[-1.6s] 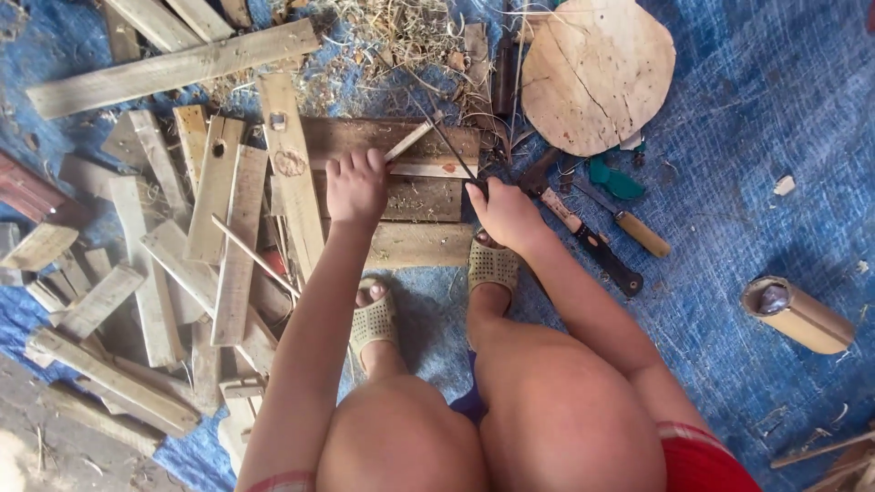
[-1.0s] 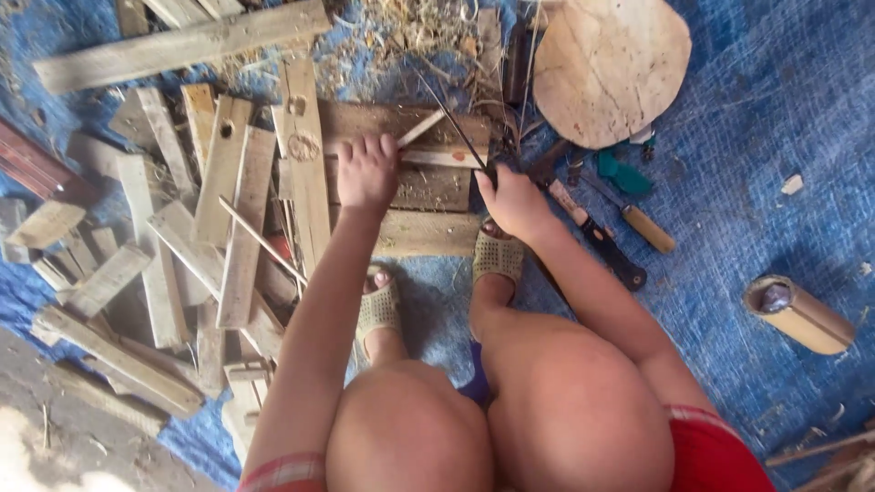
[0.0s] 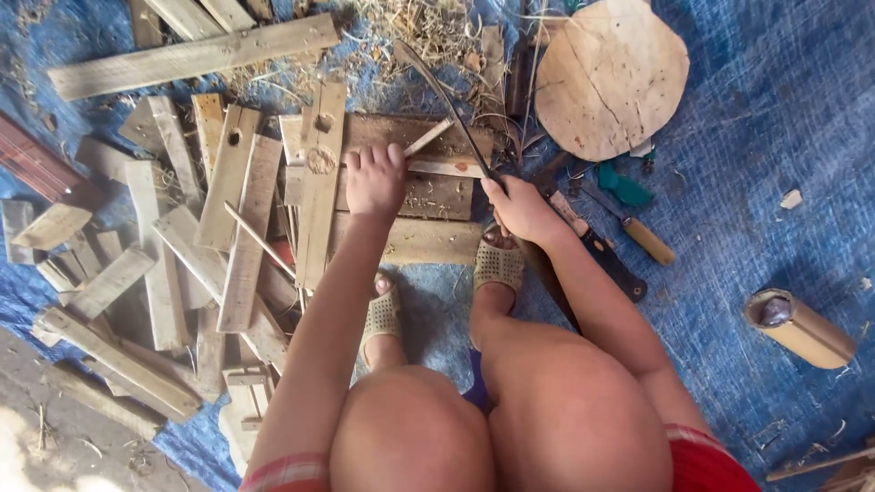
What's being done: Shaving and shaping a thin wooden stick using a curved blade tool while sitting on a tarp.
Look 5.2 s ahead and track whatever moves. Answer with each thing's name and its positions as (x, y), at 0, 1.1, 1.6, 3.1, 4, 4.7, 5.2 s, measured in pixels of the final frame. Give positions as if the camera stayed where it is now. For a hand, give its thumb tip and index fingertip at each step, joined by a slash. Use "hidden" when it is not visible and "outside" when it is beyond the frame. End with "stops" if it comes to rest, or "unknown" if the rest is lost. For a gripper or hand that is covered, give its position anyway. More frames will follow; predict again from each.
long curved machete: (480, 159) (499, 154) (484, 153) (477, 153) (482, 145) (476, 161) (494, 132)
right hand: (491, 184)/(492, 199) (493, 174)/(508, 180) (488, 186)/(503, 189) (487, 188)/(507, 189) (489, 188)/(511, 187) (485, 192)/(494, 202) (495, 166)/(505, 167)

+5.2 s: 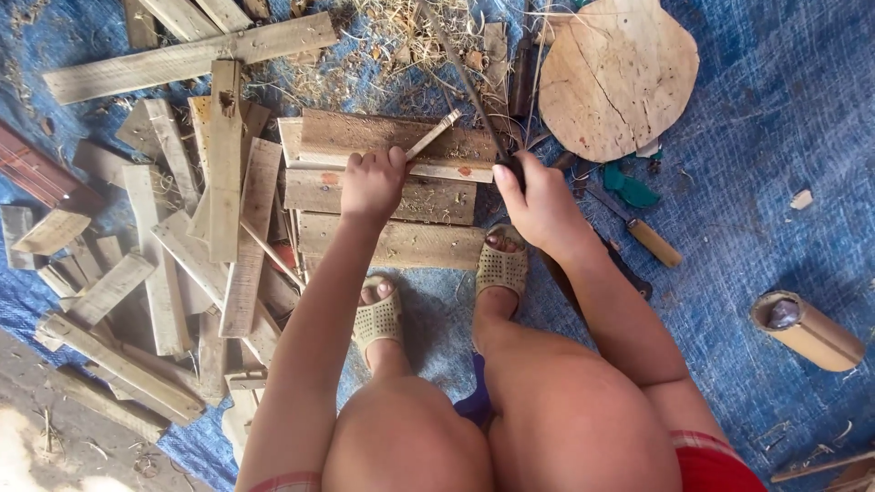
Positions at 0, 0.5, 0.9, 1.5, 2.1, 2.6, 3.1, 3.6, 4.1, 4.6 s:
long curved machete: (494, 137) (474, 155) (479, 160) (478, 162) (478, 161) (485, 156) (476, 159) (475, 164) (477, 167) (483, 163)
left hand: (408, 163)/(390, 170) (410, 161)/(393, 170) (408, 162)/(391, 169) (402, 163)/(392, 170) (411, 161)/(393, 169) (414, 163)/(394, 167) (403, 161)/(394, 165) (411, 172)/(408, 145) (395, 172)/(424, 142) (406, 173)/(401, 169)
right hand: (495, 172)/(505, 172) (484, 184)/(487, 208) (486, 183)/(486, 209) (486, 196)/(503, 204) (487, 190)/(503, 193) (491, 186)/(497, 199) (483, 194)/(500, 202) (483, 194)/(500, 193) (493, 189)/(507, 195) (497, 189)/(499, 216)

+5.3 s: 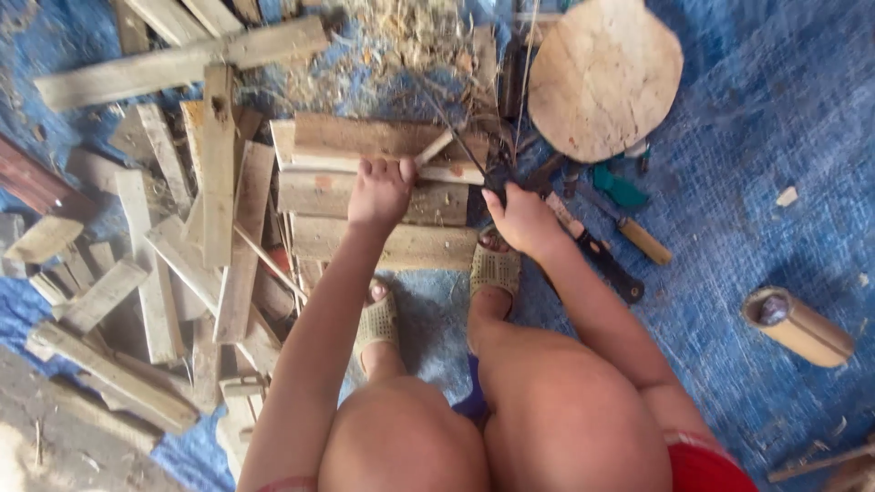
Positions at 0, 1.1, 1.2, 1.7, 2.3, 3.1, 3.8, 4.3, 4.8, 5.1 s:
long curved machete: (474, 163) (470, 157) (475, 154) (476, 158) (473, 155) (505, 144) (478, 159) (501, 143) (474, 166) (490, 149)
right hand: (486, 190)/(506, 199) (484, 184)/(502, 189) (488, 183)/(500, 193) (490, 182)/(491, 210) (487, 184)/(502, 197) (501, 176)/(513, 173) (491, 181)/(489, 212) (498, 175)/(506, 186) (484, 189)/(484, 216) (495, 184)/(502, 194)

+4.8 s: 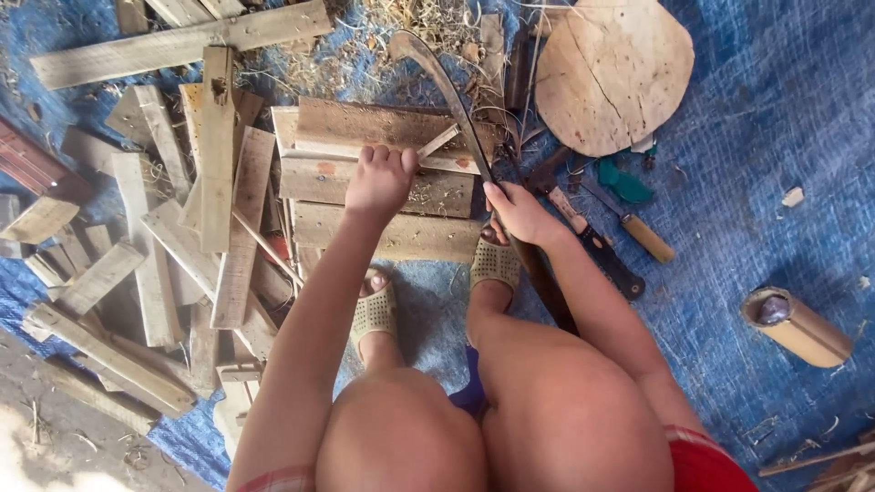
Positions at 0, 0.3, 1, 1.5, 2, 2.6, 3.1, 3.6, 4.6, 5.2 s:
long curved machete: (480, 159) (497, 141) (479, 163) (517, 135) (480, 151) (503, 133) (479, 152) (470, 142) (482, 159) (495, 143)
right hand: (489, 182)/(489, 210) (501, 176)/(508, 187) (483, 189)/(506, 190) (508, 172)/(523, 169) (493, 181)/(495, 209) (497, 180)/(512, 177) (490, 181)/(492, 205) (488, 184)/(500, 184) (493, 187)/(507, 198) (495, 178)/(509, 172)

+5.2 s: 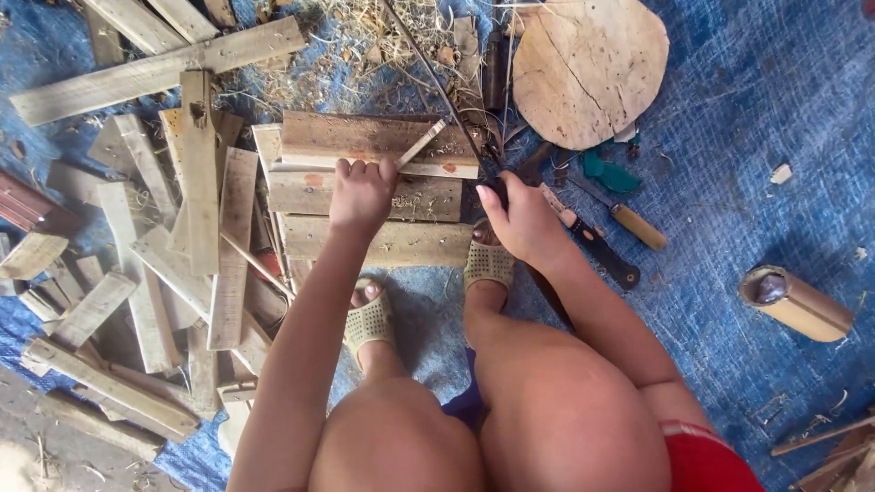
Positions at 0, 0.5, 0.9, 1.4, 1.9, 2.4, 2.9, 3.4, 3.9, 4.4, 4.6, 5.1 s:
long curved machete: (477, 156) (459, 168) (461, 171) (469, 157) (462, 164) (459, 161) (460, 172) (470, 159) (453, 165) (473, 149) (455, 168) (461, 171)
right hand: (479, 191)/(494, 183) (467, 198)/(486, 197) (472, 196)/(486, 203) (472, 192)/(488, 186) (473, 196)/(490, 190) (472, 196)/(488, 198) (471, 200)/(478, 222) (473, 194)/(483, 194) (466, 198)/(483, 202) (481, 194)/(499, 178) (469, 198)/(487, 204) (474, 199)/(476, 219)

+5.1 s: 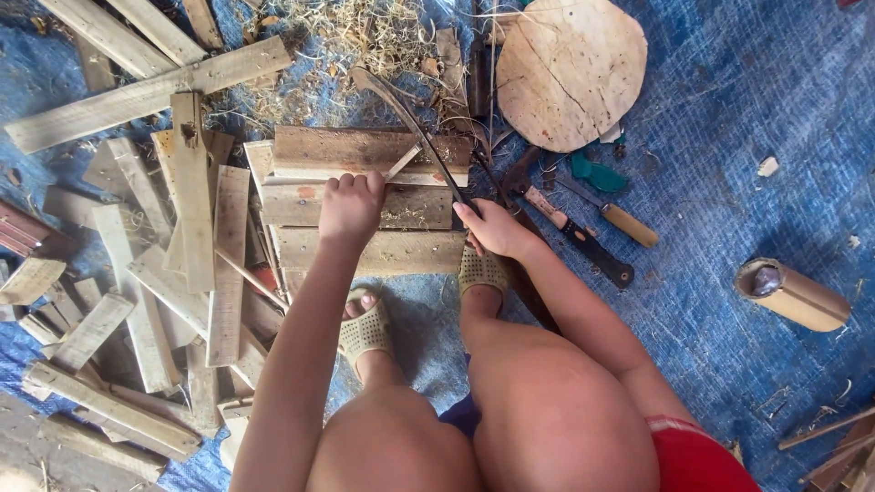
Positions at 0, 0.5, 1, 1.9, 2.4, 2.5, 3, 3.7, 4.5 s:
long curved machete: (448, 179) (455, 169) (442, 177) (450, 184) (474, 179) (473, 178) (464, 186) (456, 189) (526, 169)
left hand: (383, 185)/(369, 192) (381, 185)/(368, 192) (380, 187)/(366, 192) (385, 200)/(366, 192) (386, 209)/(360, 175) (384, 207)/(359, 173) (381, 199)/(364, 179) (382, 195)/(364, 173) (379, 205)/(358, 178)
right hand: (462, 205)/(466, 225) (462, 200)/(478, 197) (460, 205)/(478, 198) (463, 211)/(467, 232) (480, 205)/(476, 225) (480, 206)/(476, 226) (474, 214)/(475, 230) (466, 217)/(473, 234) (521, 194)/(536, 199)

